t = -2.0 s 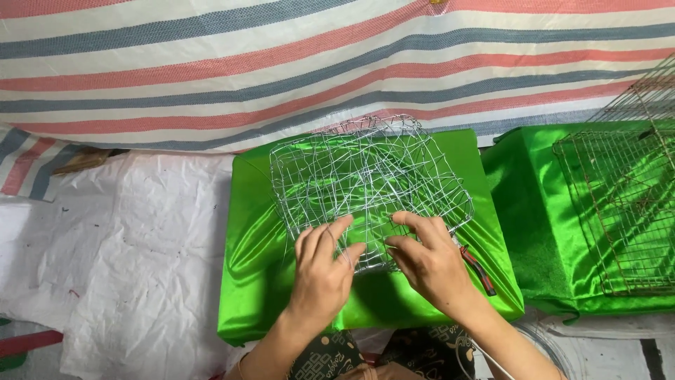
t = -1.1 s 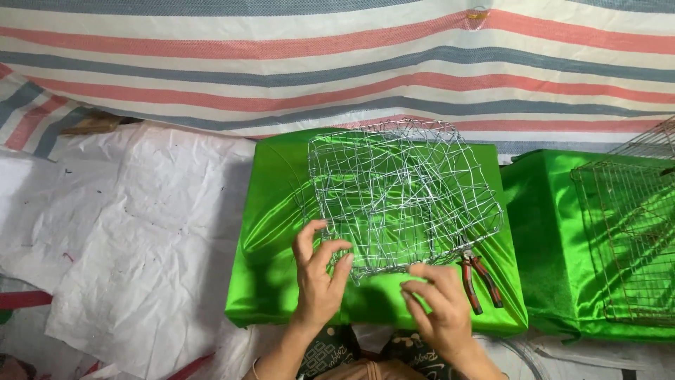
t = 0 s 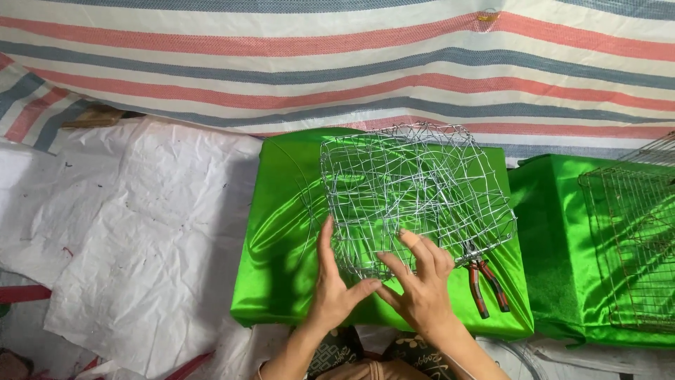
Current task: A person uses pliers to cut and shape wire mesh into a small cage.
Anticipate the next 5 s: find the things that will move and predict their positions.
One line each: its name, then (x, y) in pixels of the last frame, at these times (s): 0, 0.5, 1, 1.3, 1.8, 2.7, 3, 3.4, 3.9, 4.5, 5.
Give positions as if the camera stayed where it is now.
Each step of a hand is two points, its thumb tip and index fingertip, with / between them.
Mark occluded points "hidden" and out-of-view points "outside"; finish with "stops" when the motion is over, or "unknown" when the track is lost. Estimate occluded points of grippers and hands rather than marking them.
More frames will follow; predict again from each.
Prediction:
red-handled pliers: (482, 279) (482, 276) (485, 259) (513, 308) (404, 336) (394, 312) (403, 325) (416, 329) (419, 318) (410, 329) (407, 326)
left hand: (380, 282)/(328, 222) (345, 253)/(337, 234) (358, 260)/(356, 248) (359, 257)/(344, 242) (380, 253)/(319, 210) (377, 255)/(326, 208) (374, 255)/(326, 207) (374, 251)/(328, 205) (383, 253)/(332, 206) (389, 274)/(330, 208) (387, 267)/(332, 209)
right hand: (365, 280)/(378, 252) (488, 278)/(501, 282) (485, 272)/(494, 276) (525, 314)/(507, 286) (417, 379)/(382, 333) (402, 353)/(388, 339) (412, 372)/(401, 356) (425, 373)/(422, 366) (426, 351)/(418, 347) (415, 375)/(412, 365) (413, 371)/(408, 364)

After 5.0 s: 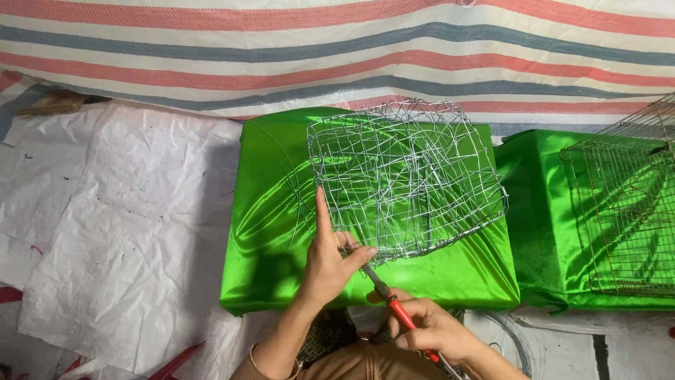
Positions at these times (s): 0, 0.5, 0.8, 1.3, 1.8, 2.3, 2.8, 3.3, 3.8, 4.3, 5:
red-handled pliers: (394, 305) (391, 299) (389, 297) (390, 298) (396, 310) (398, 304) (395, 300) (397, 299) (396, 296) (418, 326) (415, 309)
left hand: (373, 247)/(316, 191) (370, 245)/(315, 192) (370, 244)/(315, 190) (356, 237)/(316, 189) (366, 241)/(316, 192) (362, 235)/(318, 189) (366, 238)/(315, 194) (364, 239)/(317, 193) (364, 240)/(317, 192) (371, 244)/(313, 186) (370, 247)/(321, 188)
right hand: (401, 346)/(396, 340) (398, 340)/(396, 341) (396, 338)/(389, 333) (393, 337)/(385, 327) (403, 352)/(390, 343) (400, 338)/(397, 336) (406, 335)/(400, 330) (396, 327)/(375, 318) (398, 327)/(379, 322) (418, 371)/(419, 369) (416, 350)/(417, 348)

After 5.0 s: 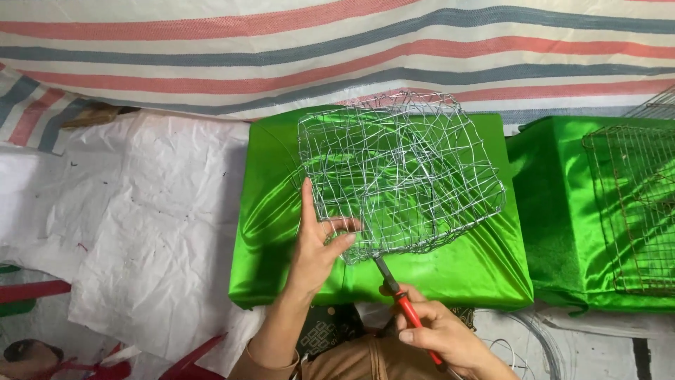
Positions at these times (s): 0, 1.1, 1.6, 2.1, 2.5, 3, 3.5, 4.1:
red-handled pliers: (402, 301) (413, 300) (385, 289) (403, 294) (376, 288) (371, 283) stops
left hand: (354, 238)/(305, 182) (344, 237)/(299, 182) (357, 247)/(307, 185) (366, 243)/(362, 240) (365, 250)/(366, 246) (366, 253)/(372, 243) (377, 249)/(376, 238) (375, 255)/(387, 232)
right hand: (400, 341)/(403, 340) (407, 340)/(409, 340) (383, 323)/(386, 320) (399, 333)/(397, 325) (372, 323)/(365, 311) (359, 311)/(354, 299) (366, 310)/(357, 293) (367, 308)/(359, 271)

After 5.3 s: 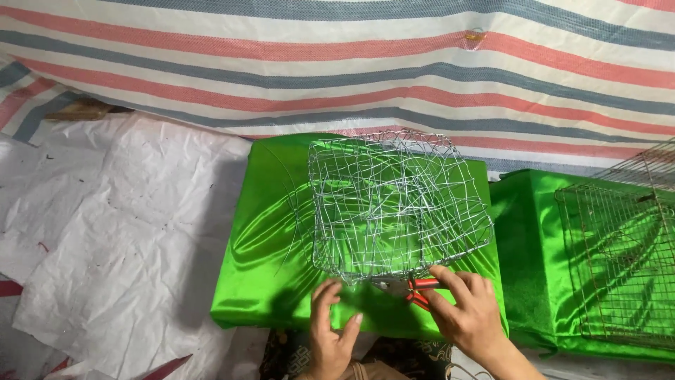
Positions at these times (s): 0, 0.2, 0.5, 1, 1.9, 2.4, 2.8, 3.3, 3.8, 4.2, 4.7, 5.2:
red-handled pliers: (413, 289) (412, 291) (414, 291) (418, 294) (417, 293) (431, 286) (410, 319) (382, 314) (377, 309) (382, 311) stops
left hand: (359, 314)/(339, 285) (357, 307)/(339, 277) (352, 300)/(347, 271) (361, 281)/(344, 269) (363, 285)/(340, 261) (361, 281)/(338, 254) (358, 282)/(338, 254) (360, 283)/(339, 252) (364, 283)/(337, 250) (361, 283)/(342, 252) (363, 284)/(347, 252) (363, 283)/(350, 255)
right hand: (430, 297)/(426, 287) (434, 295)/(430, 286) (442, 302)/(434, 288) (443, 308)/(440, 297) (447, 308)/(443, 300) (447, 313)/(438, 293) (414, 362)/(406, 350) (386, 355)/(379, 343) (369, 345)/(366, 329) (378, 348)/(373, 338) stops

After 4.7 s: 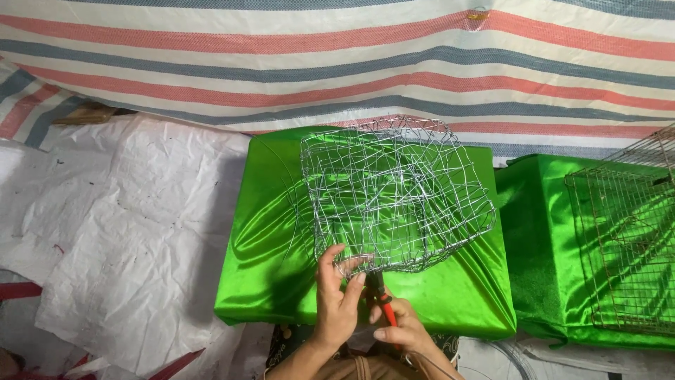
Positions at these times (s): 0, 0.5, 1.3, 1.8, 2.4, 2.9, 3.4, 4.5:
silver wire mesh cage: (394, 194) (393, 194) (393, 195) (399, 195) (397, 187) (394, 186) (423, 171) (411, 178)
red-handled pliers: (384, 301) (382, 302) (382, 302) (453, 288) (456, 240) (469, 257) stops
left hand: (360, 278)/(342, 246) (360, 277)/(347, 248) (362, 276)/(345, 241) (340, 268)/(335, 238) (308, 214)/(286, 195) (333, 195)/(307, 182) (353, 233)/(315, 172) (355, 244)/(301, 193)
right hand: (380, 339)/(375, 327) (379, 338)/(376, 331) (375, 343)/(366, 332) (437, 317)/(433, 290) (448, 260)/(461, 254) (492, 174)/(491, 158) (492, 223)/(498, 214) (515, 219)/(492, 221)

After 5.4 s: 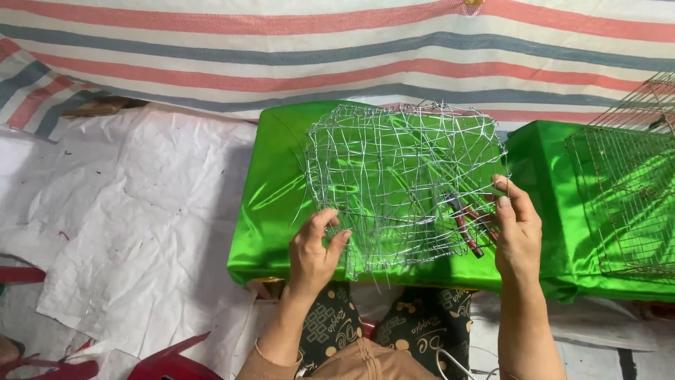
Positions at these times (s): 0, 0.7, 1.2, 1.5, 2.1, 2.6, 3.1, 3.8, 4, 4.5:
left hand: (348, 228)/(338, 206) (365, 202)/(361, 168) (354, 201)/(361, 170) (358, 203)/(364, 172) (365, 206)/(362, 173) (365, 204)/(361, 174) (360, 204)/(364, 197) (373, 210)/(366, 202) (369, 202)/(360, 202) (365, 207)/(366, 210)
right hand: (504, 198)/(498, 184) (487, 211)/(528, 182) (396, 241)/(401, 233) (383, 258)/(400, 229) (390, 254)/(398, 229) (414, 232)/(414, 230) (389, 200)/(400, 197) (380, 192)/(398, 192) (384, 194)/(393, 191) (382, 205)/(397, 203)

